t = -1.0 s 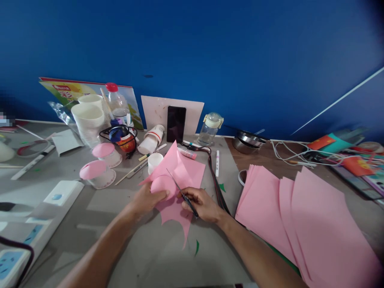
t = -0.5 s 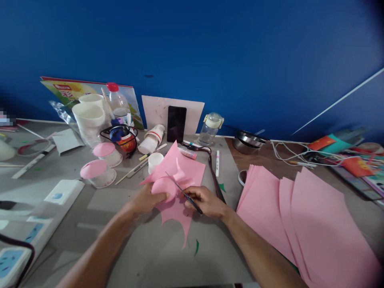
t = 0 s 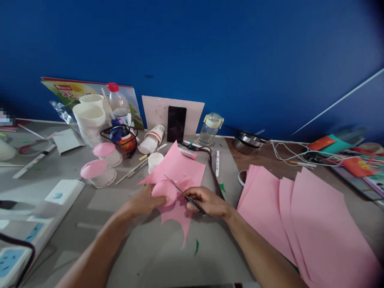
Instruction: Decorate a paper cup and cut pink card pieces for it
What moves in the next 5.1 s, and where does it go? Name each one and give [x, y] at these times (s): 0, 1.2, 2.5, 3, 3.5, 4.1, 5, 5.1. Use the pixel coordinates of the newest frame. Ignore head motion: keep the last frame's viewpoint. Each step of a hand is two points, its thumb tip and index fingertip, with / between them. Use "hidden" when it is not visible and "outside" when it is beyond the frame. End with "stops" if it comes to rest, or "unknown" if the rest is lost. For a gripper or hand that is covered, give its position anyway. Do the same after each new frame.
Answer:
black-handled scissors: [185, 195] [186, 201] [185, 205] [194, 188] [198, 175] [209, 177] [235, 165] [235, 165]
pink card circle: [164, 193] hidden [164, 207] [164, 193] [162, 180] [164, 181] [181, 186] [193, 174]
pink card sheet with scalloped edge: [180, 182] hidden [180, 186] [180, 192] stops
right hand: [183, 208]/[183, 203] [184, 215]/[185, 211] [184, 220]/[181, 213] [186, 199]/[183, 190] [192, 185]/[191, 173] [193, 184]/[191, 182] [189, 184]/[194, 190] [201, 172]/[203, 179]

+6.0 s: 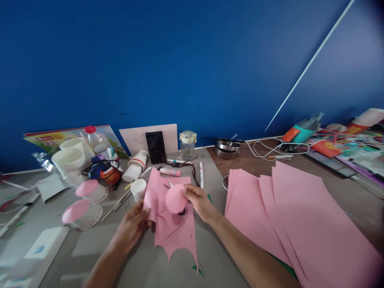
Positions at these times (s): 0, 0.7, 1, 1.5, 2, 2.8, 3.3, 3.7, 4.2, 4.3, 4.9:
pink card circle: [176, 198] [182, 217] [181, 204] [174, 194] [171, 187] stops
pink card sheet with scalloped edge: [171, 219] [173, 205] [170, 210] [181, 205] stops
white paper cup: [139, 190] [139, 190] [139, 190] [135, 197] [126, 195] [166, 218] [168, 219] [169, 221] [170, 222] [170, 221] [166, 225]
left hand: [153, 207]/[152, 199] [158, 213]/[157, 199] [154, 214]/[151, 197] [142, 199]/[123, 186] [135, 198]/[121, 189] [168, 225]/[164, 205] [168, 227]/[166, 205] [168, 231]/[168, 206] [167, 236]/[169, 207] [168, 236]/[169, 206] [139, 217]/[152, 196]
right hand: [182, 189]/[184, 198] [184, 207]/[188, 215] [185, 194]/[194, 200] [182, 189]/[185, 201] [192, 186]/[190, 178] [209, 175]/[206, 174] [207, 180]/[208, 172] [202, 179]/[201, 175] [175, 165]/[175, 162] [173, 165]/[174, 161] [177, 160]/[174, 159]

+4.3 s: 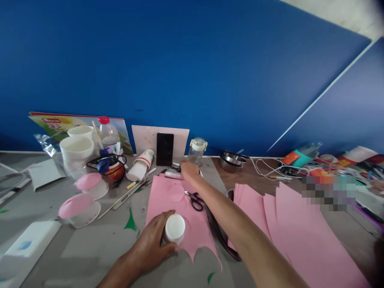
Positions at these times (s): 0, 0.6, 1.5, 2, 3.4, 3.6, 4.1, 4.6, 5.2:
white paper cup: [175, 229] [174, 233] [174, 233] [174, 233] [176, 218] [174, 220] [163, 211] [166, 212] [167, 213]
white marker with teal band: [177, 167] [189, 161] [160, 217] [176, 202] [188, 195] [185, 197] [211, 196] [205, 207] [197, 221]
white marker cap: hidden [184, 154] [142, 214] [100, 197] hidden [156, 231] [152, 233] hidden hidden
left hand: [170, 245]/[173, 213] [149, 221]/[160, 199] [146, 216]/[149, 213] [110, 191]/[113, 198] [158, 209]/[160, 209] [159, 216]/[169, 211] [158, 211]/[160, 211] [164, 214]/[168, 206] [166, 218]/[172, 206]
right hand: [179, 169]/[180, 165] [191, 166]/[187, 164] [172, 220]/[174, 232] [185, 207]/[183, 214] [182, 220]/[184, 193] [179, 222]/[181, 196] [218, 198]/[203, 194] unknown

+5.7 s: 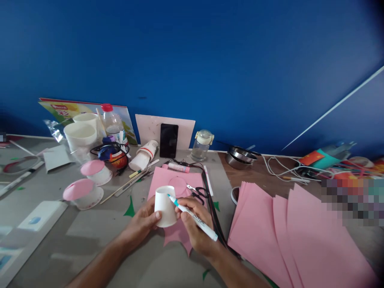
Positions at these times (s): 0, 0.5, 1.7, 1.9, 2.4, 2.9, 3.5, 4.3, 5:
white marker with teal band: [193, 218] [195, 219] [193, 221] [197, 217] [198, 216] [206, 205] [191, 206] [196, 215] [198, 214]
left hand: [162, 210]/[171, 198] [161, 211]/[170, 199] [159, 209]/[166, 204] [159, 208]/[167, 201] [160, 211]/[170, 197] [158, 210]/[168, 192] [163, 210]/[167, 193] [169, 216]/[171, 198] [168, 216]/[171, 199]
right hand: [183, 213]/[176, 205] [185, 212]/[178, 207] [183, 216]/[176, 210] [186, 210]/[180, 206] [187, 209]/[181, 205] [197, 197]/[190, 186] [177, 207]/[182, 189] [186, 210]/[182, 203] [188, 209]/[183, 205]

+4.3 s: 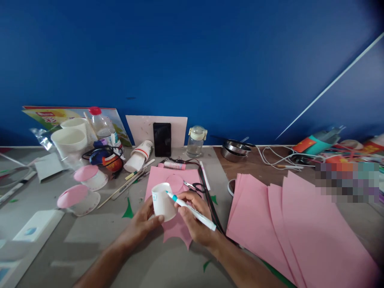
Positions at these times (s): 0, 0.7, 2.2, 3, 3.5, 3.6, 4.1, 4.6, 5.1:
white marker with teal band: [191, 210] [193, 209] [196, 207] [201, 193] [191, 197] [190, 198] [194, 204] [191, 212] [189, 212]
left hand: [166, 214]/[167, 196] [165, 215]/[168, 198] [161, 216]/[167, 200] [159, 217]/[168, 200] [162, 205]/[164, 191] [163, 205]/[165, 193] [164, 210]/[164, 201] stops
right hand: [181, 207]/[177, 200] [183, 206]/[178, 202] [187, 202]/[182, 201] [195, 185]/[186, 180] [176, 200]/[181, 183] [176, 200]/[181, 183] [184, 202]/[181, 185] [184, 208]/[175, 201] [181, 207]/[173, 203]

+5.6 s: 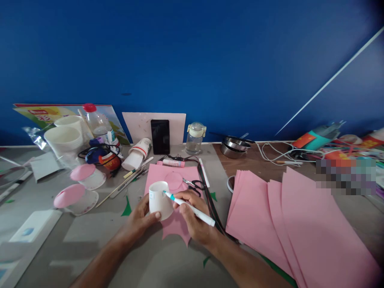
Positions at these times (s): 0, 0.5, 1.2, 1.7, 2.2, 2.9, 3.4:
white marker with teal band: [190, 208] [192, 203] [193, 204] [193, 204] [198, 197] [182, 206] [187, 214]
right hand: [181, 204]/[174, 199] [185, 197]/[177, 195] [185, 198]/[177, 199] [186, 200]/[176, 199] [193, 192]/[184, 182] [172, 207]/[171, 191] [180, 213]/[169, 201]

